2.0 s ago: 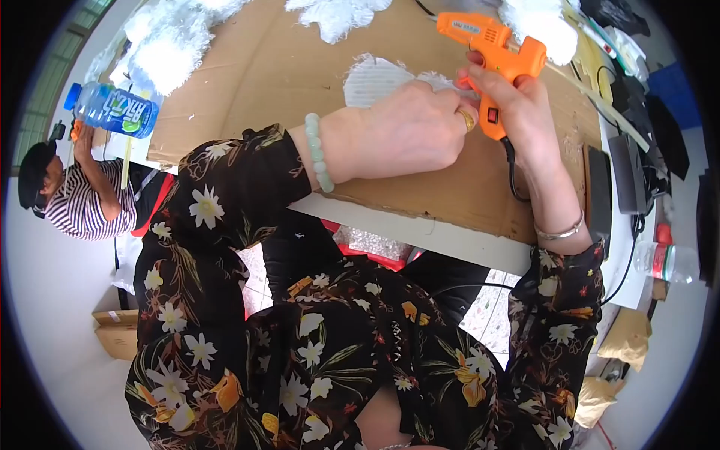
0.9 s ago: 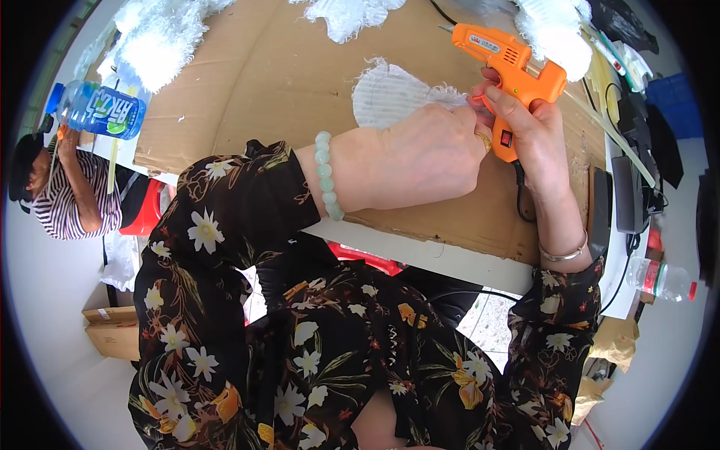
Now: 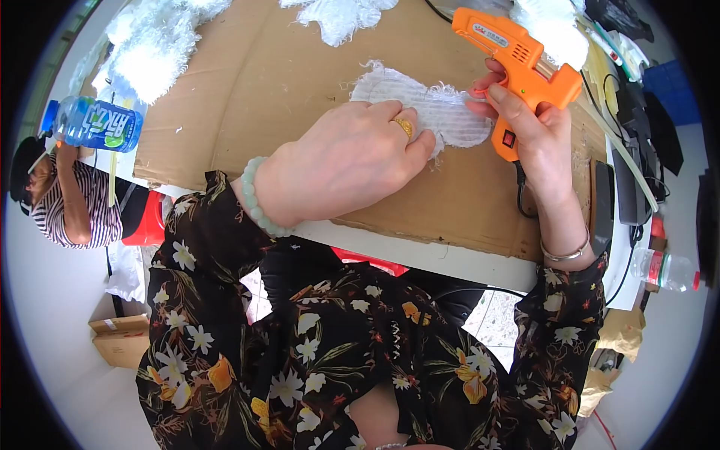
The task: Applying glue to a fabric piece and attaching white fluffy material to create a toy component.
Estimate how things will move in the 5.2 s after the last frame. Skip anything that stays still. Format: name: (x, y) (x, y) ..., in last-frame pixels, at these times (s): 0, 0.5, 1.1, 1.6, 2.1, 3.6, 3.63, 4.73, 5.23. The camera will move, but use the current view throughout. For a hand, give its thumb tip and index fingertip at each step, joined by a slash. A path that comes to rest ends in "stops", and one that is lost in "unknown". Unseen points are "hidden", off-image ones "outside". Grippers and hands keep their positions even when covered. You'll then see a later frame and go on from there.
orange hot glue gun: (524, 74) (529, 68) (589, 80) (516, 110) (478, 112) (504, 123) (506, 124) (491, 116) (492, 112)
white wing-shaped fabric piece: (423, 111) (427, 111) (426, 117) (415, 122) (403, 110) (417, 117) stops
left hand: (397, 154)/(408, 138) (401, 158)/(407, 143) (391, 163)/(416, 143) (384, 175)/(406, 154) (391, 166)/(397, 149) (386, 175)/(406, 153) (386, 175)/(407, 153) (388, 175)/(400, 157) (392, 178)/(390, 168)
right hand: (496, 88)/(486, 62) (505, 81)/(491, 59) (582, 80)/(564, 60) (504, 148)/(489, 110) (466, 149)/(466, 131) (498, 157)/(496, 126) (499, 158)/(498, 127) (486, 155)/(484, 119) (485, 154)/(485, 115)

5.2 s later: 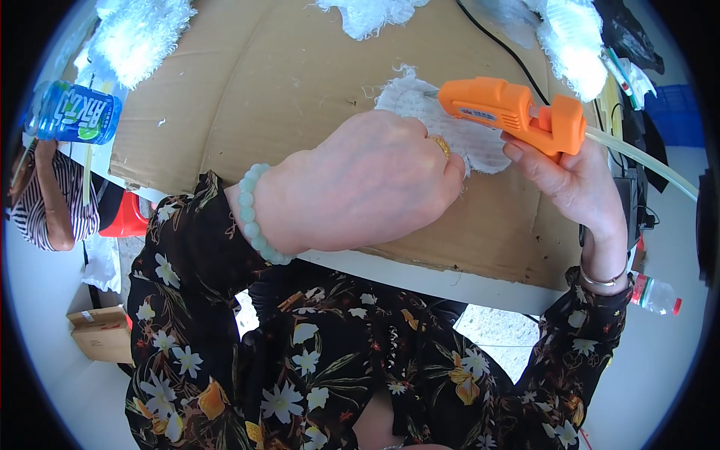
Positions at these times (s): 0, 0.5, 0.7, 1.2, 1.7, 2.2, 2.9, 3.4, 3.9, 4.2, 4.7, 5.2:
orange hot glue gun: (518, 117) (514, 115) (509, 113) (516, 114) (505, 114) (540, 101) (531, 97) (534, 102) (535, 105) (534, 106) (535, 106) (584, 159)
white wing-shaped fabric piece: (440, 121) (440, 123) (440, 123) (441, 124) (438, 123) (445, 107) (429, 113) (434, 128) (433, 133) (445, 138) (433, 138) (440, 135)
right hand: (510, 160)/(509, 118) (505, 155)/(502, 117) (503, 153)/(497, 113) (507, 153)/(503, 117) (499, 150)/(493, 115) (536, 99)/(506, 83) (526, 97)/(494, 81) (531, 102)/(496, 88) (528, 104)/(494, 91) (531, 107)/(496, 93) (529, 108)/(495, 95) (573, 180)/(553, 145)

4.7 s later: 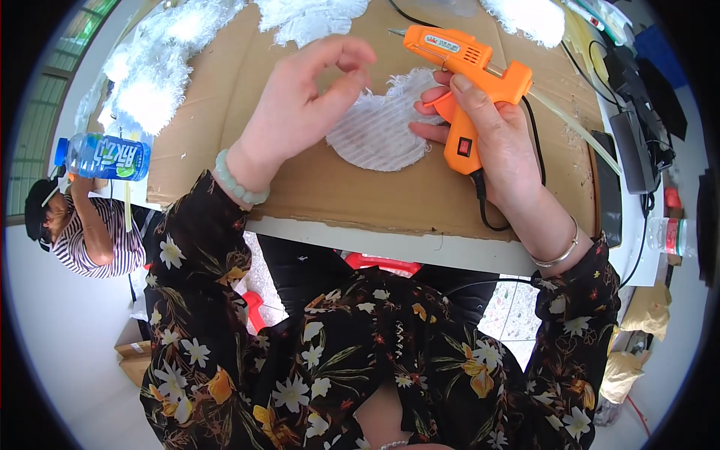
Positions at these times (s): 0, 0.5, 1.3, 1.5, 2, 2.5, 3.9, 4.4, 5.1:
orange hot glue gun: (474, 72) (533, 107) (484, 120) (493, 119) (506, 116) (484, 108) (517, 106) (512, 104) (522, 111)
white wing-shaped fabric piece: (380, 128) (396, 125) (396, 133) (398, 133) (399, 131) (401, 129) (403, 127) (395, 127) (409, 131)
left hand: (360, 93)/(374, 68) (376, 103)/(391, 68) (380, 102)/(399, 69) (381, 101)/(401, 69) (378, 101)/(405, 74) (382, 99)/(406, 71) (391, 99)/(424, 82) (368, 96)/(444, 59) (401, 107)/(474, 80)
right hand: (462, 75)/(436, 74) (523, 132)/(499, 104) (476, 155)/(475, 140) (484, 152)/(481, 135) (495, 145)/(493, 126) (474, 141)/(471, 123) (507, 133)/(504, 124) (501, 131)/(499, 120) (513, 134)/(507, 124)

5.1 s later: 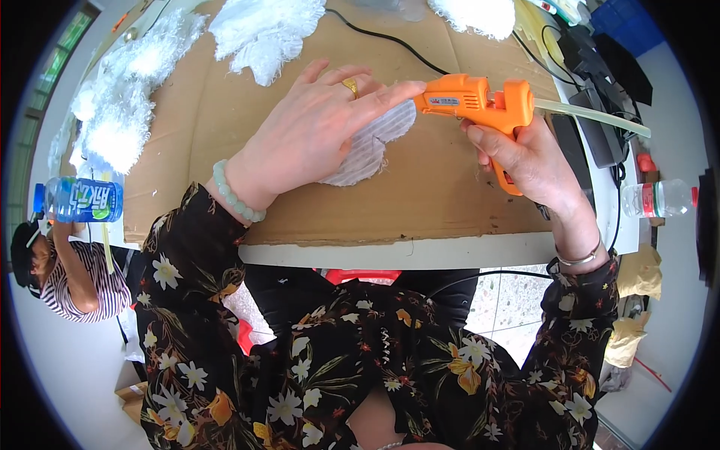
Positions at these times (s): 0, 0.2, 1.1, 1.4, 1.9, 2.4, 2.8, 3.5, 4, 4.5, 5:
orange hot glue gun: (479, 107) (473, 105) (476, 112) (475, 104) (482, 115) (488, 116) (489, 116) (500, 111) (498, 106) (494, 100) (502, 114)
white wing-shaped fabric piece: (364, 144) (366, 142) (369, 145) (371, 146) (369, 147) (381, 154) (380, 154) (391, 151) (381, 151) stops
left hand: (354, 119)/(426, 83) (347, 114)/(425, 75) (343, 116)/(420, 71) (347, 120)/(421, 75) (343, 118)/(412, 80) (361, 124)/(428, 91) (358, 125)/(426, 90) (362, 117)/(438, 85) stops
right hand: (472, 132)/(465, 123) (466, 131)/(460, 124) (472, 138)/(466, 131) (469, 132)/(462, 124) (476, 141)/(469, 132) (482, 139)/(473, 131) (482, 142)/(473, 129) (495, 138)/(488, 124) (496, 140)/(487, 124) (491, 130)/(483, 115) (499, 148)/(489, 130)

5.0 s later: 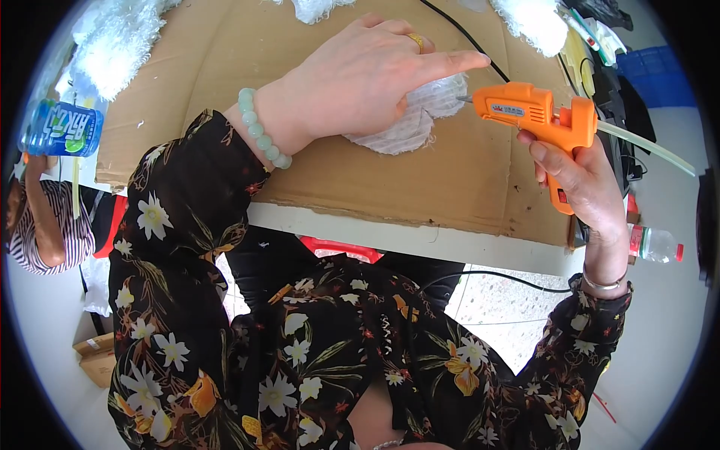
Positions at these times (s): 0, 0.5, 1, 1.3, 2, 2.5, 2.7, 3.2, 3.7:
orange hot glue gun: (543, 119) (545, 121) (550, 117) (541, 106) (529, 118) (540, 119) (540, 119) (542, 122) (529, 122)
right hand: (533, 150)/(523, 129) (537, 145)/(525, 125) (547, 138)/(530, 121) (536, 126)/(520, 112) (528, 143)/(509, 119) (536, 145)/(520, 119) (537, 148)/(520, 122) (535, 150)/(522, 123) (521, 151)/(511, 126)

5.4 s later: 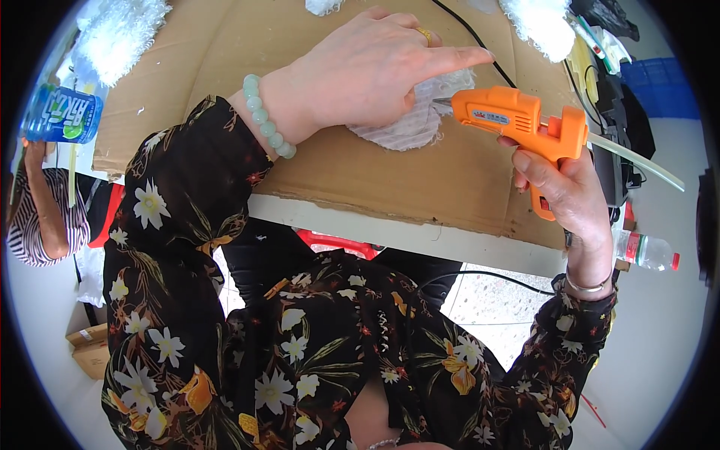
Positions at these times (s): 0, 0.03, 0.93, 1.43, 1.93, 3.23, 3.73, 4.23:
orange hot glue gun: (528, 127) (526, 126) (530, 131) (527, 138) (536, 157) (590, 150) (582, 149) (561, 115)
white wing-shaped fabric piece: (420, 110) (419, 110) (421, 111) (421, 111) (418, 111) (375, 91) (378, 104) (375, 104)
left hand: (403, 90)/(482, 47) (404, 90)/(482, 46) (405, 89)/(483, 45) (406, 87)/(483, 45) (400, 67)/(486, 44) (450, 65)/(440, 59) (429, 72)/(431, 72) (424, 76)/(419, 71)
right hand: (521, 157)/(510, 129) (520, 157)/(509, 128) (519, 161)/(509, 133) (517, 170)/(507, 140) (527, 189)/(516, 155) (595, 154)/(564, 131) (588, 154)/(555, 135) (562, 108)/(531, 94)

